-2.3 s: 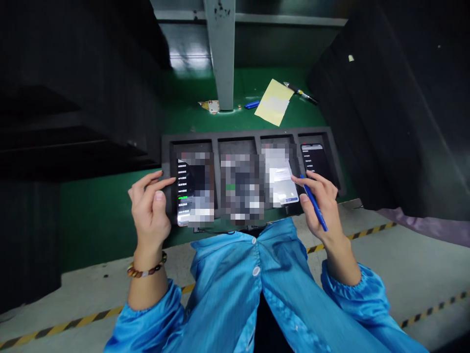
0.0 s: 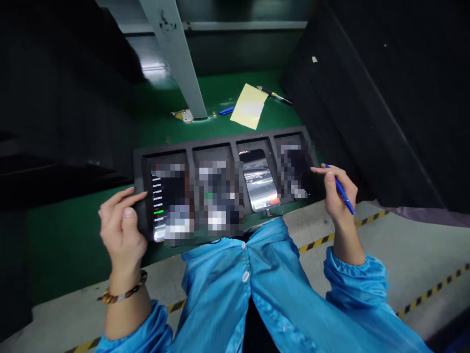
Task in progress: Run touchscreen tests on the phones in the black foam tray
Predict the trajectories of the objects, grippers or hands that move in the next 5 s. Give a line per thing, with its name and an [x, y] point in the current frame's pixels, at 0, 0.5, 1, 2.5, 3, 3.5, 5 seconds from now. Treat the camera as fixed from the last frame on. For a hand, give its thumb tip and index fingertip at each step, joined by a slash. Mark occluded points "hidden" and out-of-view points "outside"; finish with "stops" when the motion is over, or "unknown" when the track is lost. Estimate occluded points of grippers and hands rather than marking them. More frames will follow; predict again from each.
blue pen: [341, 190] [257, 249] [240, 244] [390, 237] [349, 217] [340, 217] [349, 194]
short black cable: [185, 246] [185, 245] [188, 243] [295, 88] [274, 110] stops
short black cable: [233, 236] [233, 236] [225, 235] [345, 224] [314, 202] [308, 204] [312, 203]
left hand: [134, 208]/[148, 196] [173, 250]/[186, 250] [177, 237]/[182, 241] [289, 53]/[297, 68] [298, 168]/[296, 144] [308, 157]/[298, 140] [81, 214]/[83, 221]
right hand: [332, 174]/[319, 172] [234, 246]/[243, 246] [221, 237]/[233, 241] [359, 215]/[378, 234] [323, 209]/[339, 217] [319, 208]/[332, 215] [326, 176]/[333, 185]

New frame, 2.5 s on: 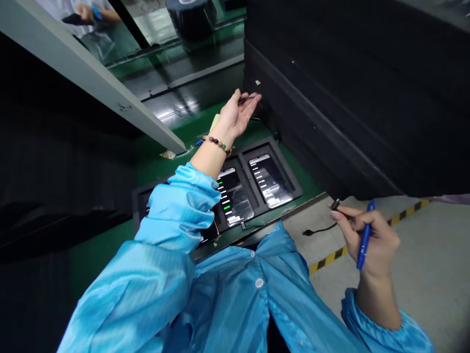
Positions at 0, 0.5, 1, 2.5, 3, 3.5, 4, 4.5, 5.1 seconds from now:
blue pen: [365, 235] [319, 221] [314, 222] [320, 195] [325, 201] [321, 199] [322, 197] [326, 193] [296, 160]
short black cable: [257, 106] [243, 129] stops
short black cable: [325, 226] [288, 207] stops
left hand: [235, 85]/[247, 93] [267, 178]/[264, 155] [271, 167]/[264, 152] [96, 249]/[100, 253] [116, 237]/[124, 242] [120, 235]/[126, 241] stops
right hand: [331, 215]/[355, 233] [293, 214]/[308, 221] [291, 213]/[305, 219] [289, 181]/[301, 188] [286, 188]/[303, 198] [285, 190]/[300, 201] [285, 188]/[301, 201] [292, 185]/[310, 198] [302, 168]/[283, 155]

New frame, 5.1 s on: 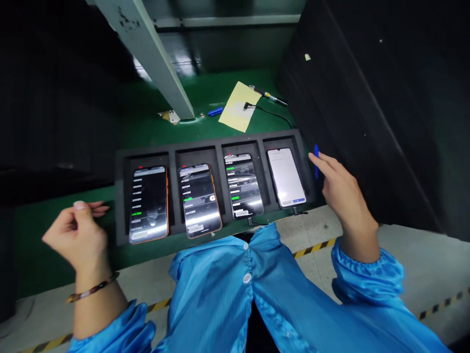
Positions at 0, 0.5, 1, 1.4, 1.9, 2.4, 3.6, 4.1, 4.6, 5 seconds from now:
short black cable: [256, 224] [256, 224] [256, 224] [256, 224] [255, 222] [314, 223] [279, 105] stops
left hand: [92, 205]/[100, 212] [87, 205]/[101, 213] [87, 205]/[102, 212] [85, 204]/[103, 210] [117, 259]/[127, 264] [78, 212]/[101, 214] unknown
right hand: [325, 174]/[308, 155] [301, 197]/[310, 173] [306, 190]/[297, 176] [307, 189]/[300, 175] [244, 229]/[251, 227] [304, 201]/[298, 198] unknown

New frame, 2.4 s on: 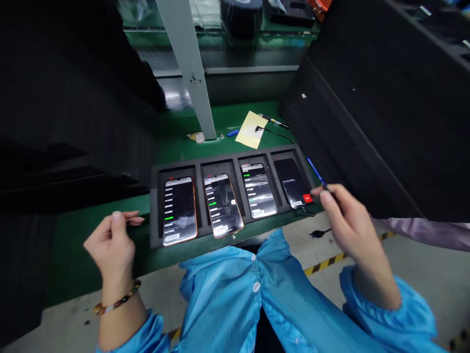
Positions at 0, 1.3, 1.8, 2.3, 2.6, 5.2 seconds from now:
short black cable: [308, 213] [308, 213] [308, 213] [308, 212] [307, 215] [283, 131]
short black cable: [325, 218] [283, 128] stops

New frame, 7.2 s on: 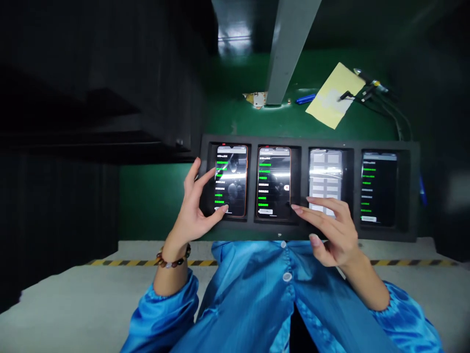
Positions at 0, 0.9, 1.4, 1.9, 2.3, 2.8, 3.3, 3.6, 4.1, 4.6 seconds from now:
left hand: [228, 206]/[215, 170] [219, 198]/[215, 179] [215, 178]/[218, 160] [219, 178]/[222, 156] [218, 185]/[222, 164] [217, 183]/[217, 163] stops
right hand: [311, 233]/[297, 212] [304, 236]/[286, 222] [282, 179]/[265, 162] [276, 179]/[260, 162] [277, 190]/[262, 173] [288, 200]/[271, 184] [300, 233]/[281, 227] [303, 224]/[285, 215] [306, 221]/[291, 213] [296, 224]/[278, 205]

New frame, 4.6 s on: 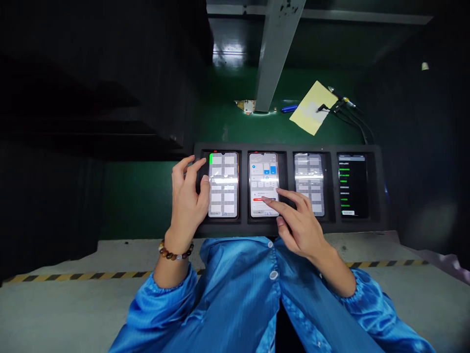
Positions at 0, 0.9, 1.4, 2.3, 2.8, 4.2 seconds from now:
left hand: [205, 177]/[206, 161] [206, 177]/[206, 161] [206, 178]/[207, 162] [209, 204]/[212, 185] [209, 226]/[212, 215] [202, 227]/[211, 217]
right hand: [281, 219]/[264, 200] [283, 227]/[264, 219] [277, 186]/[262, 170] [266, 202]/[249, 188] [267, 232]/[249, 220] [272, 235]/[253, 225]

